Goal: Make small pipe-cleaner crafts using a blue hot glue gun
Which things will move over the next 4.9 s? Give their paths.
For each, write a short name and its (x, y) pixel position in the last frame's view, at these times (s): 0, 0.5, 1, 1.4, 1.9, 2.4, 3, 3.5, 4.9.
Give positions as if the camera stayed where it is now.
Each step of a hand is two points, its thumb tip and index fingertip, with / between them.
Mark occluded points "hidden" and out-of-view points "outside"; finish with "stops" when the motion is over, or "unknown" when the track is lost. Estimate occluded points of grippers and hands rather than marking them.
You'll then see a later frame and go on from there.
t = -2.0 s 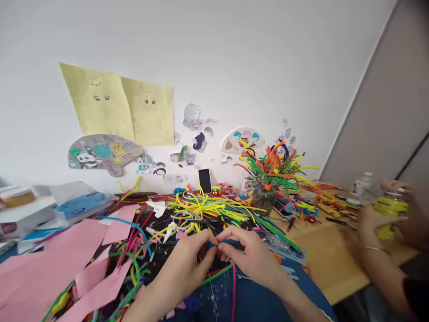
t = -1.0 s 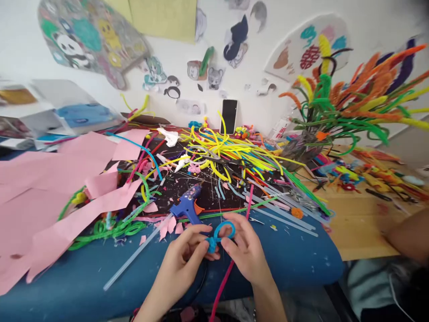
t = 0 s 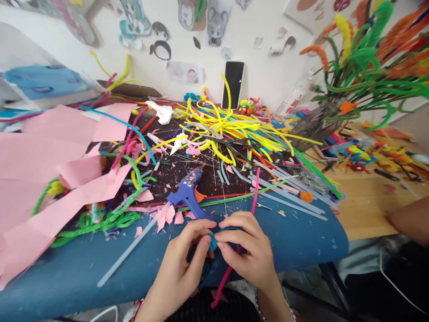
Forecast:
blue pipe-cleaner loop: (213, 241) (217, 243) (217, 241) (218, 242) (217, 237) (193, 220) (168, 201) (170, 201) (120, 221)
blue hot glue gun: (188, 192) (188, 192) (188, 192) (188, 192) (188, 192) (200, 193) (260, 215) (236, 226) (232, 221)
left hand: (207, 238)/(216, 228) (211, 242)/(221, 231) (218, 243)/(222, 243) (217, 245)/(221, 247) (206, 243)/(207, 238) unknown
right hand: (221, 238)/(215, 241) (224, 236)/(220, 243) (227, 237)/(223, 242) (229, 236)/(223, 240) (211, 216)/(208, 204) (208, 210)/(210, 193) (240, 213)/(234, 224) (211, 230)/(214, 222) (213, 223)/(214, 221)

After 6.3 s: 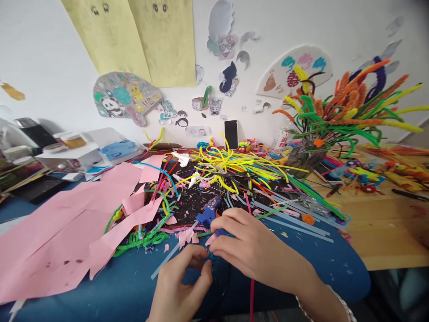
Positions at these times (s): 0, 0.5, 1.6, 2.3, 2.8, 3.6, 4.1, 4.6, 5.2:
blue pipe-cleaner loop: (211, 257) (209, 248) (208, 239) (209, 239) (218, 235) (211, 238) (216, 233) (218, 238) (224, 241)
left hand: (205, 261)/(210, 263) (207, 255)/(211, 256) (203, 253)/(203, 249) (210, 247)/(208, 250) (221, 242)/(219, 240) (220, 240)/(216, 242) (220, 242)/(218, 235) (224, 245)/(225, 246) (225, 246)/(228, 252)
right hand: (215, 248)/(215, 250) (211, 244)/(215, 244) (223, 242)/(221, 248) (219, 245)/(214, 247) (222, 239)/(222, 248) (225, 242)/(219, 248) (226, 239)/(222, 244) (228, 242)/(225, 241) (227, 240)/(226, 247)

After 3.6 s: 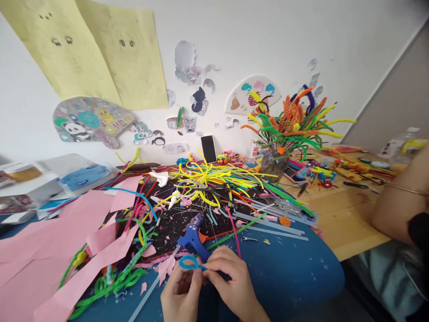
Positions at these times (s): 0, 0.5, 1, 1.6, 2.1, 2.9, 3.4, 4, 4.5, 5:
blue pipe-cleaner loop: (192, 264) (197, 257) (200, 262) (206, 264) (205, 265) (209, 269) (200, 269) (198, 273) (211, 271) (216, 276)
left hand: (201, 265)/(198, 268) (202, 267)/(200, 258) (207, 269)/(208, 270) (207, 271)/(211, 277) (206, 270)/(212, 273) (209, 270)/(211, 277) (207, 270)/(211, 277) (201, 270)/(205, 272) (200, 275)/(201, 280) (211, 280)/(212, 281)
right hand: (206, 265)/(200, 274) (207, 262)/(204, 269) (210, 264)/(207, 265) (209, 262)/(209, 271) (211, 271)/(211, 274) (208, 276)/(210, 281) (210, 276)/(214, 280) (211, 279)/(213, 278) (213, 272)/(216, 258) (216, 273)/(217, 257)

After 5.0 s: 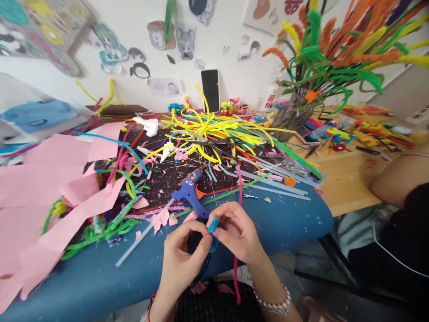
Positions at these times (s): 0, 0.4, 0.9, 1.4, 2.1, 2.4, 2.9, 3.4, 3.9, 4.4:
blue pipe-cleaner loop: (213, 233) (207, 234) (207, 236) (209, 234) (212, 234) (209, 235) (214, 227) (214, 233) (211, 232) (211, 242)
left hand: (207, 234)/(209, 236) (204, 238)/(205, 240) (199, 238)/(201, 242) (194, 235)/(192, 241) (205, 231)/(207, 236) (204, 234)/(205, 239) (197, 237)/(198, 244) (196, 226)/(203, 229) (208, 230)/(206, 228) (205, 232)/(206, 241)
right hand: (214, 231)/(217, 217) (208, 237)/(205, 230) (204, 235)/(208, 235) (208, 227)/(213, 224) (210, 231)/(210, 222) (208, 236)/(207, 229) (210, 226)/(213, 220) (212, 225)/(211, 214) (209, 227)/(206, 216) (208, 227)/(206, 225)

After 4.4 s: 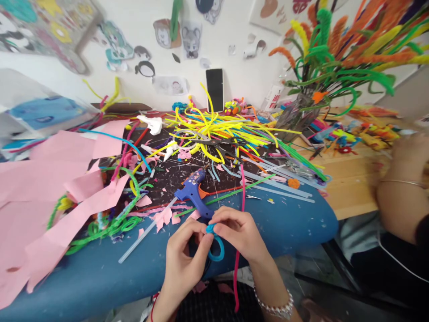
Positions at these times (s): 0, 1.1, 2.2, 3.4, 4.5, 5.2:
blue pipe-cleaner loop: (214, 241) (211, 247) (217, 246) (218, 256) (213, 252) (216, 266)
left hand: (209, 232)/(210, 240) (205, 229)/(206, 243) (204, 249)/(209, 244) (203, 248)/(209, 250) (202, 246)/(208, 243) (205, 249)/(209, 244)
right hand: (212, 226)/(209, 225) (209, 234)/(208, 230) (206, 242)/(211, 243) (207, 248)/(216, 250) (207, 249)/(211, 246) (211, 246)/(210, 238)

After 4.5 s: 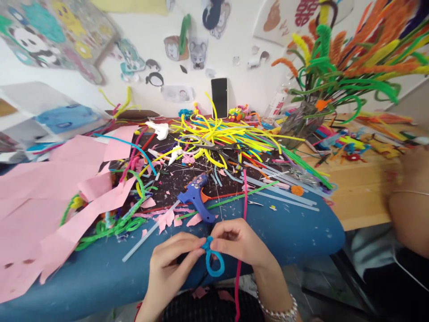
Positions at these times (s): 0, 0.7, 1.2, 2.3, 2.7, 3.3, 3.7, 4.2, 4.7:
blue pipe-cleaner loop: (212, 256) (214, 269) (216, 283) (205, 244) (208, 236) (216, 241) (207, 225) (199, 231) (236, 234)
left hand: (202, 249)/(208, 246) (204, 252)/(208, 247) (207, 265)/(209, 268) (206, 239)/(205, 241) (207, 235)/(209, 244) (212, 228)/(218, 232) (217, 231)/(215, 232) (210, 230)/(209, 239) (246, 236)/(242, 241)
right hand: (206, 252)/(210, 249) (210, 249)/(209, 242) (209, 267)/(208, 254) (209, 241)/(210, 235) (208, 230)/(209, 239) (221, 232)/(223, 232) (224, 230)/(223, 231) (215, 241)/(212, 230) (245, 250)/(248, 243)

